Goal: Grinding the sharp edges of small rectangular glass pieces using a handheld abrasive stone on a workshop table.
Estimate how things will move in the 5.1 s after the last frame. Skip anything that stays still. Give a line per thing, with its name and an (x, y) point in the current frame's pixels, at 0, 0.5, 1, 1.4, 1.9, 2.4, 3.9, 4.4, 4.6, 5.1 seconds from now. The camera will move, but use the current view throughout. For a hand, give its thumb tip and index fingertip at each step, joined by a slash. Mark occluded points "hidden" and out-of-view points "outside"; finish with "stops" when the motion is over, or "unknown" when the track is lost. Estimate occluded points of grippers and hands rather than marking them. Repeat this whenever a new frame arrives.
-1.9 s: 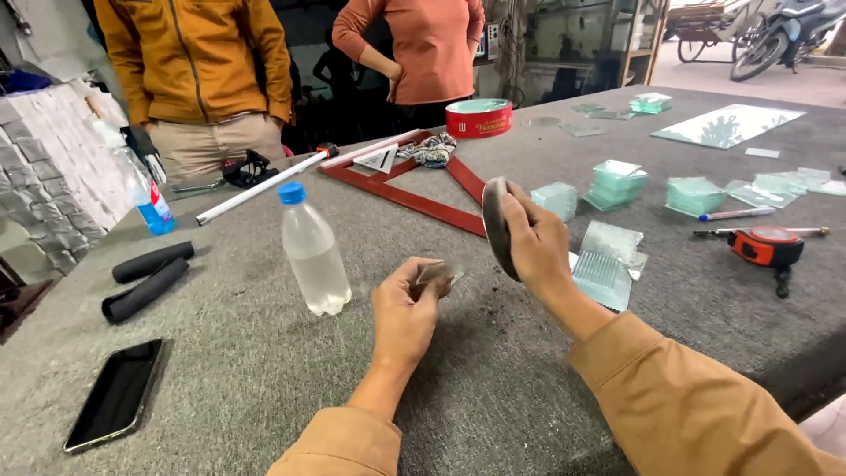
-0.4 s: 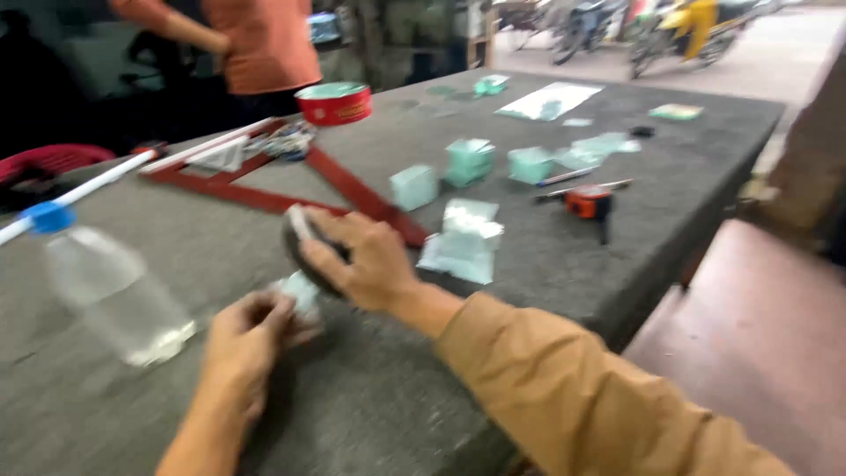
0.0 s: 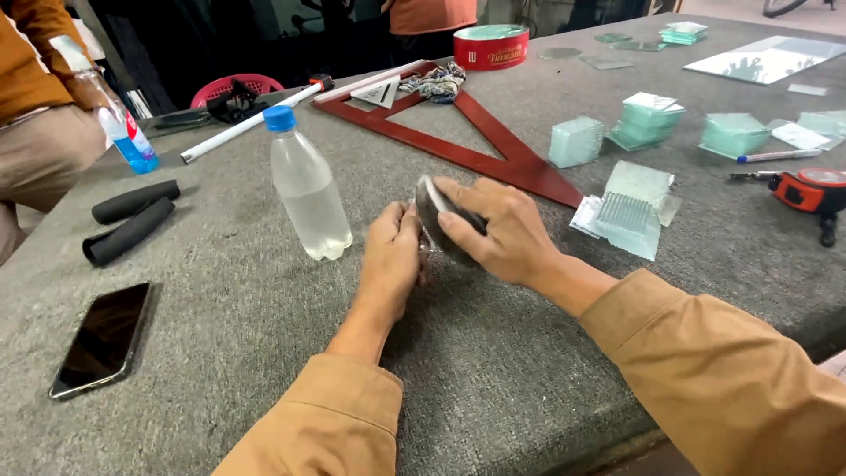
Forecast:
round abrasive stone: (443, 219) (435, 234) (450, 237) (445, 210) (488, 176) (446, 190) (431, 219) (451, 204) (447, 204) (485, 163)
small rectangular glass piece: (423, 238) (411, 243) (394, 265) (394, 264) (412, 247) (408, 261) (431, 265) (439, 248) (443, 238) (450, 221)
left hand: (417, 209)/(435, 224) (415, 215)/(434, 230) (412, 226)/(419, 230) (403, 232)/(411, 229) (409, 230)/(409, 263) (426, 254)/(412, 271) (442, 248)/(451, 246) (437, 264)/(446, 261) (427, 256)/(440, 261) (419, 232)/(425, 222)
right hand: (444, 209)/(441, 187) (439, 216)/(436, 190) (468, 217)/(446, 184) (452, 219)/(438, 183) (499, 156)/(486, 130) (445, 212)/(441, 154) (433, 211)/(436, 171) (451, 204)/(455, 157) (451, 211)/(444, 164) (472, 162)/(464, 130)

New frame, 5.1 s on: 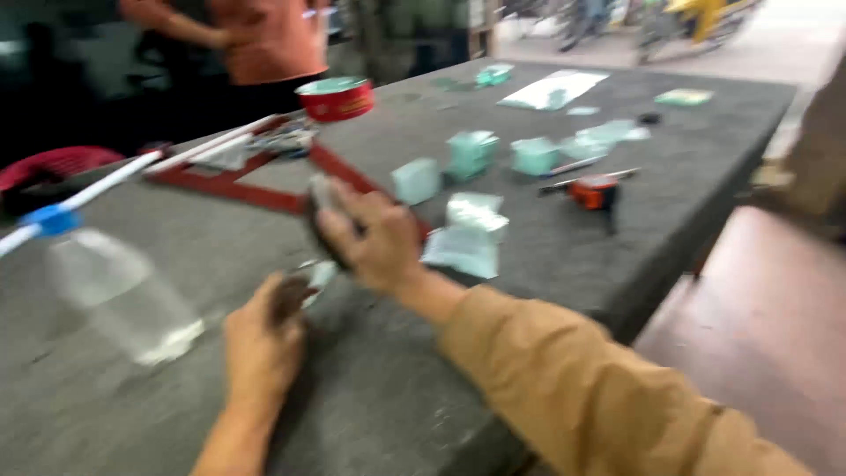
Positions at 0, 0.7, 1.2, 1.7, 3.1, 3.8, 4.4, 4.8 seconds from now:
round abrasive stone: (326, 221) (316, 262) (344, 217) (344, 214) (370, 163) (409, 159) (384, 209) (378, 208)
small rectangular glass piece: (315, 280) (264, 298) (272, 258) (305, 279) stops
small rectangular glass piece: hidden hidden hidden hidden (424, 250) (379, 264) (338, 329) (332, 332)
left hand: (278, 301)/(283, 290) (268, 282)/(282, 282) (273, 249)/(261, 280) (329, 288)/(280, 283) (434, 215)/(436, 215) (371, 263)/(367, 259) (334, 333)/(313, 314) (163, 280)/outside
right hand: (308, 225)/(301, 192) (307, 238)/(301, 219) (339, 198)/(350, 178) (338, 196)/(348, 175) (393, 169)/(368, 119) (413, 129)/(401, 116) (397, 172)/(370, 181) (387, 176)/(365, 189)

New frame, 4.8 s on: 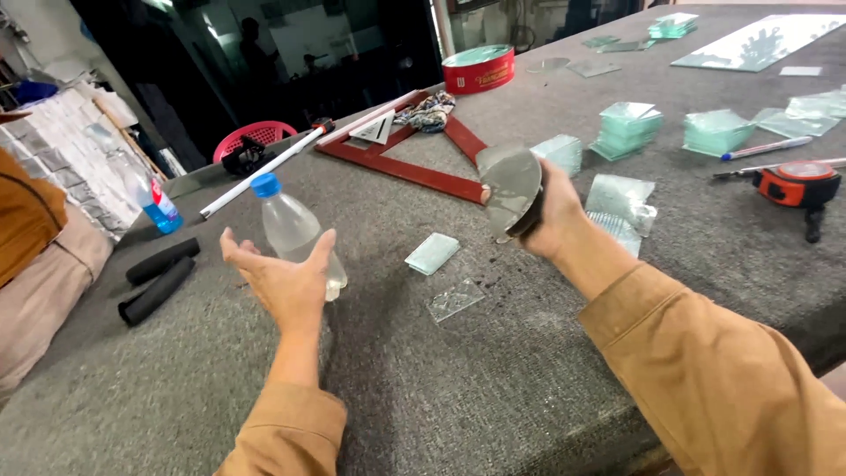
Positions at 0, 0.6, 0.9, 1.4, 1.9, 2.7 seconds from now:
round abrasive stone: (510, 189) (496, 205) (499, 205) (491, 210) (502, 194) (523, 178)
clear water bottle with blue cap: (296, 235) (413, 201) (423, 201) (424, 194) (347, 215) (293, 247)
left hand: (333, 236)/(228, 232) (420, 230)/(409, 173) (415, 230)/(421, 175) (409, 217)/(429, 168) (380, 215)/(325, 200) (451, 305)/(422, 287)
right hand: (524, 157)/(500, 169) (512, 180)/(489, 187) (507, 183)/(493, 188) (504, 187)/(491, 194) (522, 175)/(504, 182) (548, 168)/(506, 159)

